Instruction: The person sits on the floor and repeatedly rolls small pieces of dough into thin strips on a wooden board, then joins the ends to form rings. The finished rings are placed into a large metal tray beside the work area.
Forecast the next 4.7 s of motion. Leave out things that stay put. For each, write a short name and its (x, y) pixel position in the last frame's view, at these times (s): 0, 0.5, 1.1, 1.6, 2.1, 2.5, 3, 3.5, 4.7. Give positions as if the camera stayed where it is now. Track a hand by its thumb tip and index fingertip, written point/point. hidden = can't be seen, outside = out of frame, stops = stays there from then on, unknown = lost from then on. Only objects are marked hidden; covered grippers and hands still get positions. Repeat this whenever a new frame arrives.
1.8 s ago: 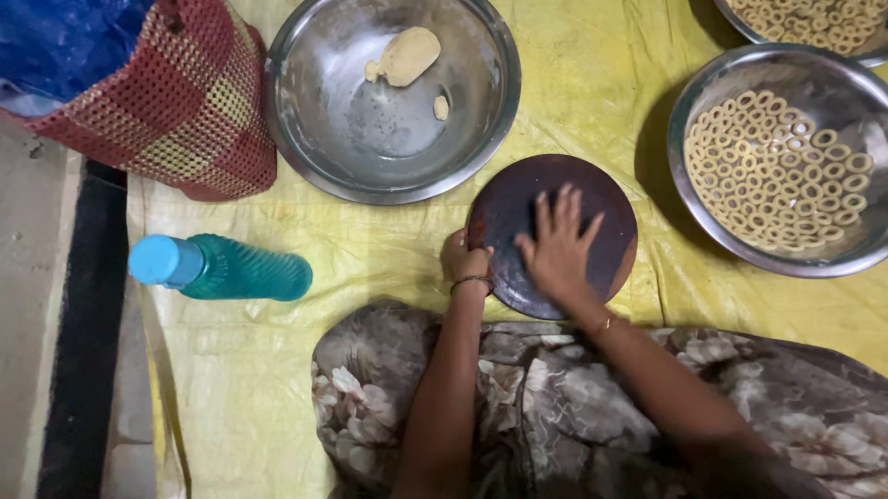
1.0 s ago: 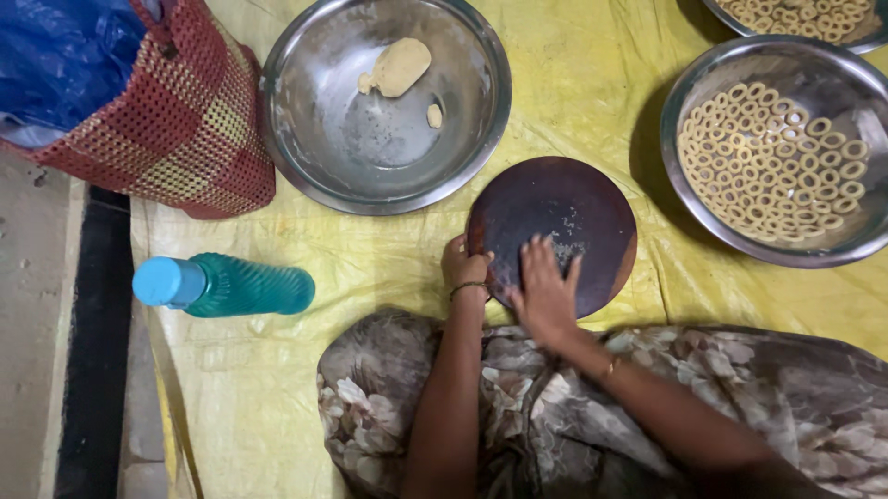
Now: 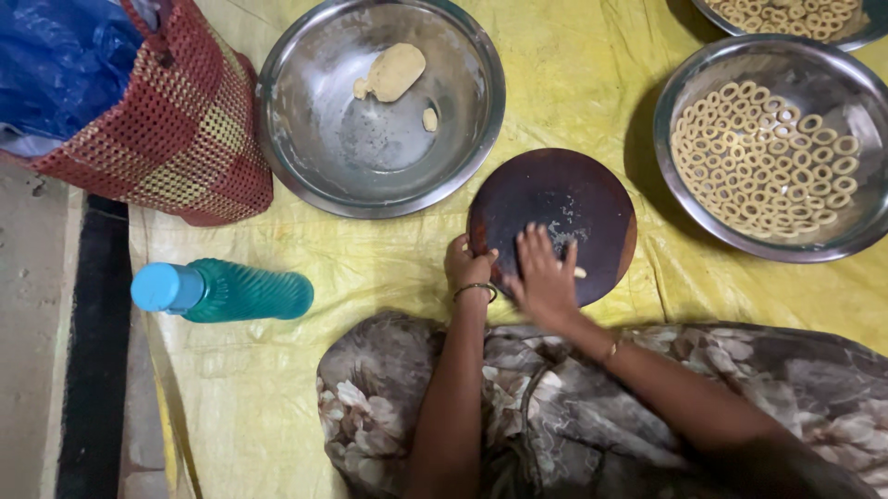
long dough strip: (577, 273) (588, 233) (595, 236) (583, 250) (536, 232) (543, 203) (553, 283) (547, 193) (562, 257)
left hand: (497, 251)/(472, 234) (496, 251)/(470, 236) (494, 245)/(480, 237) (491, 245)/(476, 236) (492, 244)/(477, 235) (493, 243)/(478, 233) (491, 244)/(480, 232) (489, 246)/(478, 234) (558, 254)/(551, 250)
right hand: (507, 274)/(524, 233) (509, 201)/(528, 157) (515, 208)/(538, 168) (501, 251)/(513, 207) (545, 214)/(566, 175) (546, 163)/(570, 121) (543, 326)/(553, 274) (558, 140)/(580, 98) (562, 266)/(564, 251)

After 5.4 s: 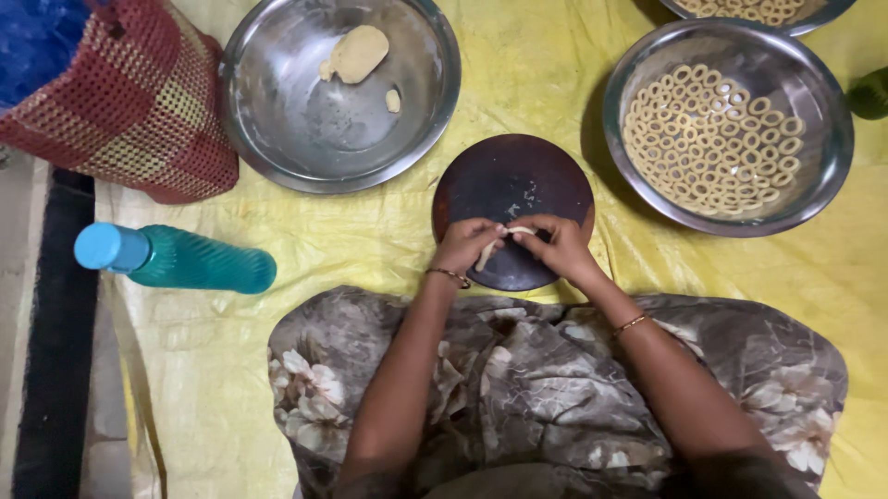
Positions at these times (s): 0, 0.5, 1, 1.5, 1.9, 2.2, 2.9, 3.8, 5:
long dough strip: (511, 231) (551, 215) (521, 225) (515, 232) (512, 232) (511, 232) (498, 235) (516, 253) (514, 277)
short dough strip: hidden (490, 153) (481, 170) (489, 170) (459, 160) (438, 154) (390, 138) stops
left hand: (500, 227)/(504, 233) (486, 155)/(489, 137) (482, 190)/(479, 177) (486, 181)/(484, 157) (460, 147)/(458, 139) (410, 136)/(396, 108) (467, 243)/(452, 237) (464, 254)/(447, 236) (468, 251)/(449, 234)
right hand: (517, 236)/(513, 227) (550, 208)/(544, 206) (543, 215)/(540, 203) (538, 232)/(541, 223) (529, 234)/(532, 225) (530, 232)/(536, 223) (486, 240)/(498, 196) (496, 300)/(503, 251) (501, 307)/(501, 255)

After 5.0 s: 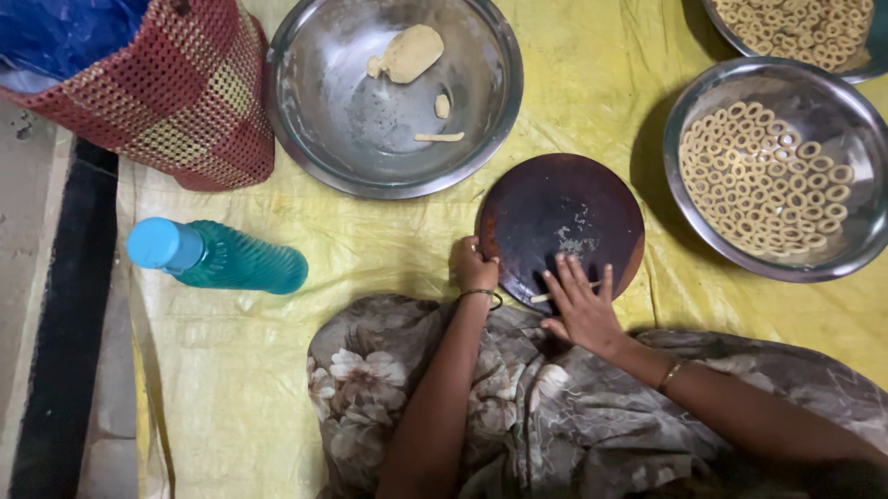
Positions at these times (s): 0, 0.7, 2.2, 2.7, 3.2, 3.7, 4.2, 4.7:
long dough strip: (558, 294) (580, 236) (552, 259) (542, 212) (555, 275) (546, 222) (546, 247) (574, 248)
left hand: (497, 260)/(479, 241) (496, 259)/(480, 241) (498, 260)/(483, 238) (495, 261)/(479, 239) (495, 261)/(479, 240) (493, 262)/(477, 241) (487, 254)/(481, 241) (571, 285)/(549, 237)
right hand: (541, 322)/(547, 270) (508, 245)/(522, 202) (530, 272)/(536, 226) (516, 172)/(533, 131) (542, 298)/(553, 251) (553, 165)/(576, 132) (560, 224)/(580, 187) (588, 263)/(614, 236)

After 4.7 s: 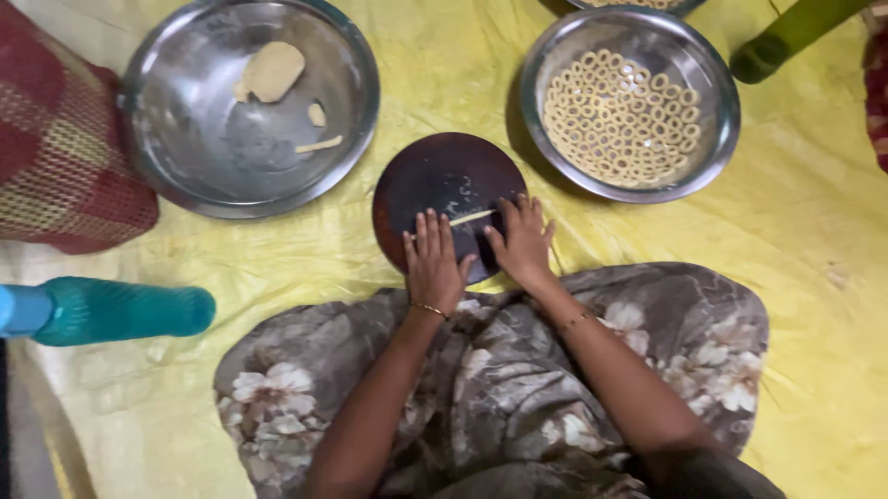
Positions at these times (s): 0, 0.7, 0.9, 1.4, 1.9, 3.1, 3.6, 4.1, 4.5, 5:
long dough strip: (466, 219) (463, 193) (471, 197) (468, 236) (465, 187) (423, 205) (444, 244) (451, 211) (453, 205) (467, 255)
left hand: (473, 255)/(440, 214) (451, 159)/(417, 133) (461, 177)/(429, 145) (478, 252)/(452, 210) (457, 154)/(424, 122) (498, 153)/(458, 120) (526, 263)/(496, 213) (483, 181)/(446, 146) (488, 178)/(448, 141) (505, 290)/(482, 243)
right hand: (487, 230)/(505, 199) (482, 221)/(497, 191) (480, 217)/(495, 190) (483, 211)/(496, 187) (486, 209)/(496, 187) (539, 174)/(552, 160) (536, 174)/(549, 158) (539, 176)/(551, 162) stops

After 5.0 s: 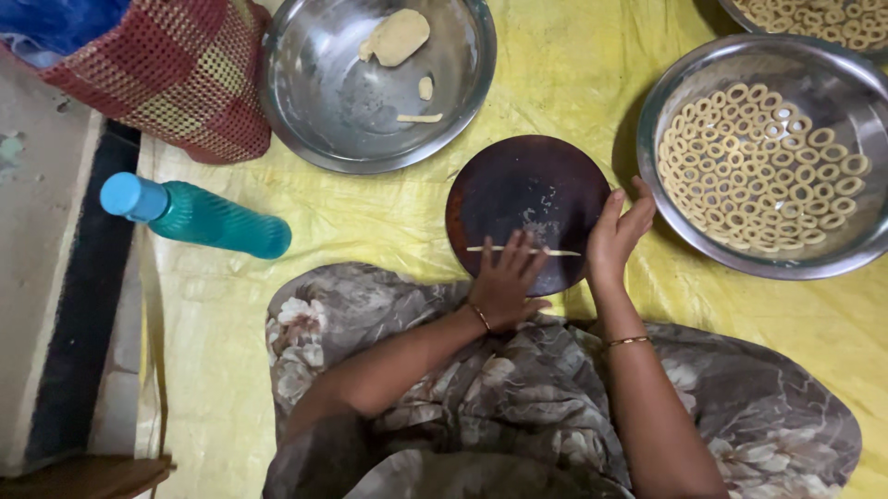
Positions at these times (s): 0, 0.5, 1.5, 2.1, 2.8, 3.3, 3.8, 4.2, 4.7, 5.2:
long dough strip: (523, 251) (540, 194) (534, 226) (544, 226) (517, 203) (510, 230) (513, 261) (523, 256) (519, 231) (536, 223)
left hand: (550, 298)/(542, 244) (542, 164)/(524, 121) (521, 207)/(499, 161) (531, 219)/(516, 167) (593, 170)/(567, 122) (589, 246)/(585, 188) (539, 279)/(532, 244) (524, 260)/(520, 252) (514, 232)/(516, 218) (519, 240)/(519, 237)
right hand: (616, 193)/(637, 180) (611, 192)/(628, 180) (609, 193)/(626, 182) (612, 192)/(619, 182) (649, 188)/(659, 177) (646, 190)/(661, 177) (620, 187)/(623, 178) (554, 250)/(559, 230) (533, 243)/(538, 224) (546, 227)/(547, 216)

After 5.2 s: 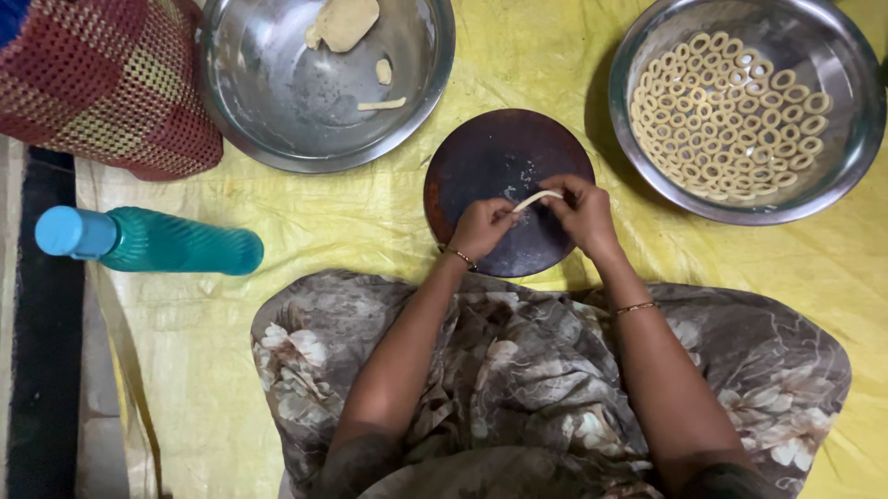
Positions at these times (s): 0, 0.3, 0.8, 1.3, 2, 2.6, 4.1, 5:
long dough strip: (533, 198) (529, 193) (502, 189) (514, 202) (514, 207) (522, 218) (516, 205) (516, 197)
left hand: (517, 217)/(516, 215) (513, 205)/(515, 202) (496, 185)/(508, 188) (510, 195)/(516, 199) (507, 199)/(512, 206) (514, 211)/(516, 218) (511, 200)/(512, 198) (510, 198)/(515, 201)
right hand: (546, 200)/(545, 188) (546, 199)/(545, 187) (540, 198)/(536, 187) (525, 210)/(528, 206) (534, 198)/(529, 187) (523, 217)/(516, 206) (534, 198)/(534, 176) (535, 195)/(539, 172)

